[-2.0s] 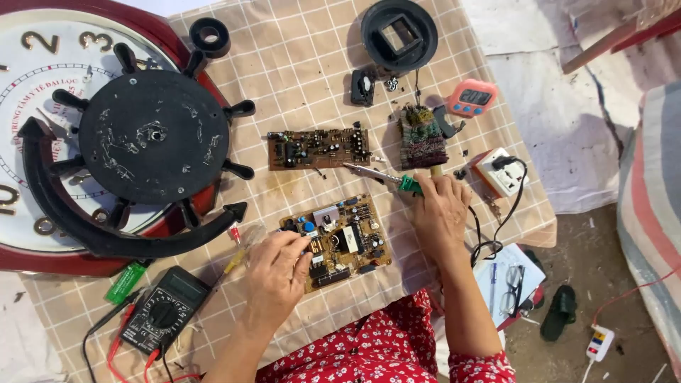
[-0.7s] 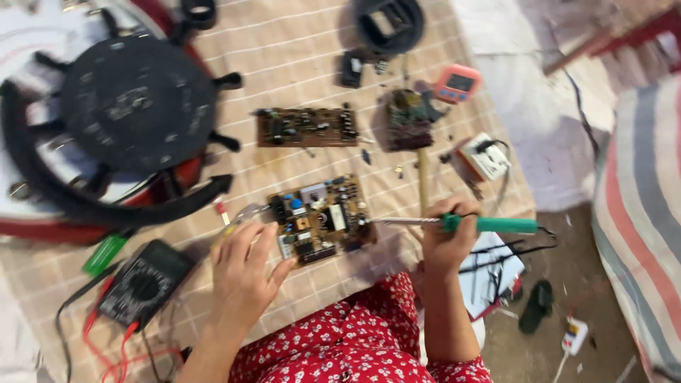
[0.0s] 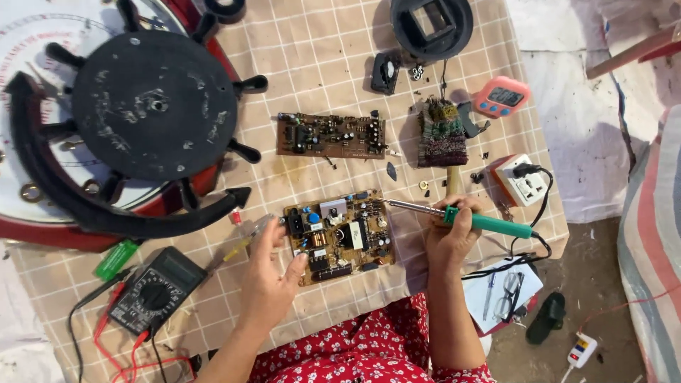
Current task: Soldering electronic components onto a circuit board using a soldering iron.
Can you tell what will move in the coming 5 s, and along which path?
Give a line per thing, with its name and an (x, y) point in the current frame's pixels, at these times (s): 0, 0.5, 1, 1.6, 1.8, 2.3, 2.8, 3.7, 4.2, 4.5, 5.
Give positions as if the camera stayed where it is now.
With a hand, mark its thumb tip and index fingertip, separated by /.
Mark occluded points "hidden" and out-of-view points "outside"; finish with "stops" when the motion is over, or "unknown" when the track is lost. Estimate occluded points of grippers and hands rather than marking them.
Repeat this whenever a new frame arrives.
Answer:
yellow and clear tester screwdriver: (236, 249) (227, 239) (227, 236) (216, 235) stops
left hand: (305, 255)/(276, 218) (298, 241)/(278, 208) (290, 232)/(286, 209) (278, 221)/(279, 205) (278, 226)/(282, 204) (276, 218)/(282, 205) (282, 215)/(284, 206) stops
right hand: (464, 207)/(461, 207) (474, 212)/(472, 215) (467, 215)/(461, 212) (450, 220)/(452, 213) (452, 216)/(451, 213) (454, 216)/(452, 213) (449, 215)/(448, 212) (450, 214)/(449, 212) (459, 217)/(458, 215) (454, 217)/(454, 214) (452, 216)/(452, 214)

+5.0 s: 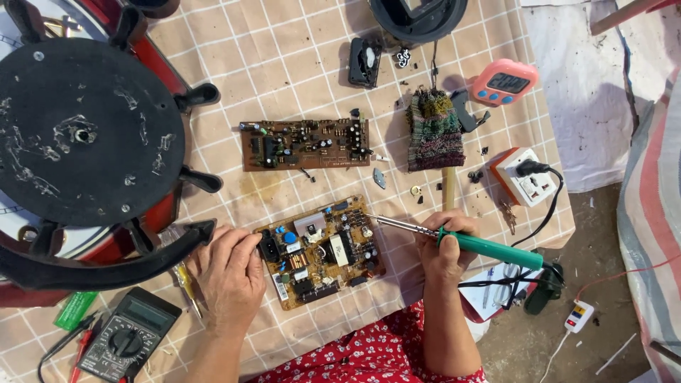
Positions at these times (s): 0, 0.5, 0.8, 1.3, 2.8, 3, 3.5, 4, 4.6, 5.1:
left hand: (257, 244)/(256, 235) (259, 246)/(258, 235) (257, 244)/(258, 234) (254, 243)/(262, 234) (251, 244)/(257, 233) (245, 245)/(255, 230) (248, 258)/(259, 231) (265, 250)/(252, 228) stops
right hand: (449, 236)/(449, 230) (448, 237)/(448, 230) (448, 234)/(447, 228) (461, 233)/(457, 230) (452, 237)/(449, 233) (449, 237)/(448, 233) (450, 237)/(449, 233) (449, 239)/(450, 231) (451, 236)/(449, 231) (462, 232)/(457, 228)

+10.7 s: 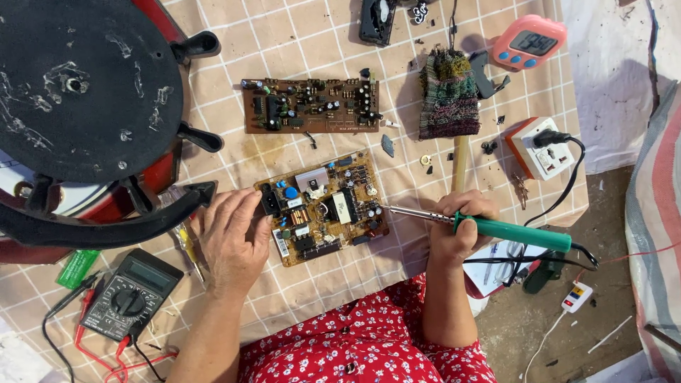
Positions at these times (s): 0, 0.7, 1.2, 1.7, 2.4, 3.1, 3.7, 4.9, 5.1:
green-handled soldering iron: (469, 223) (485, 247) (458, 258) (456, 262) (456, 255) (429, 265) (424, 260) (429, 250) (428, 246)
right hand: (474, 220)/(469, 216) (492, 246)/(486, 240) (462, 258)/(461, 250) (455, 264)/(448, 253) (460, 257)/(452, 248) (427, 268)/(422, 256) (421, 263)/(416, 251) (432, 249)/(429, 241) (431, 247)/(428, 239)

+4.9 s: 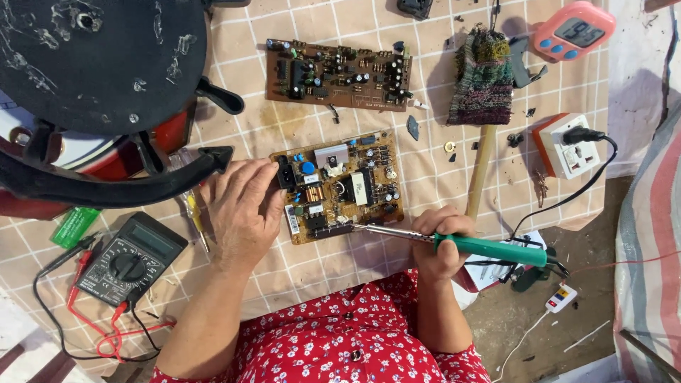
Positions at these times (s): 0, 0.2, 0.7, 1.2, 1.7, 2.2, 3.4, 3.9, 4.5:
green-handled soldering iron: (446, 242) (446, 238) (441, 240) (441, 240) (447, 245) (416, 240) (407, 240) stops
right hand: (451, 242)/(446, 233) (450, 239)/(445, 231) (443, 240)/(440, 232) (442, 239)/(439, 232) (450, 250)/(450, 239) (423, 248)/(417, 236) (411, 249)/(408, 237) (410, 247)/(407, 237) (412, 242)/(409, 235)

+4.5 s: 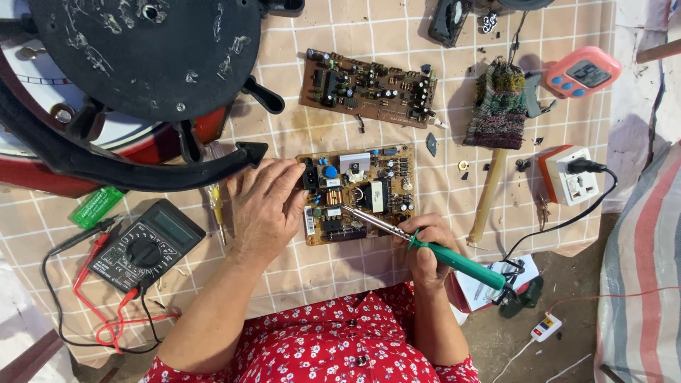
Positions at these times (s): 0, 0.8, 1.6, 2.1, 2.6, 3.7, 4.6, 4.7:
green-handled soldering iron: (421, 245) (427, 234) (422, 234) (420, 234) (431, 235) (424, 221) (398, 247) (393, 248)
right hand: (428, 250)/(422, 243) (433, 239)/(428, 233) (427, 238)/(425, 230) (426, 240)/(424, 232) (438, 242)/(434, 233) (430, 225)/(425, 218) (392, 255)/(394, 243) (387, 256)/(391, 244)

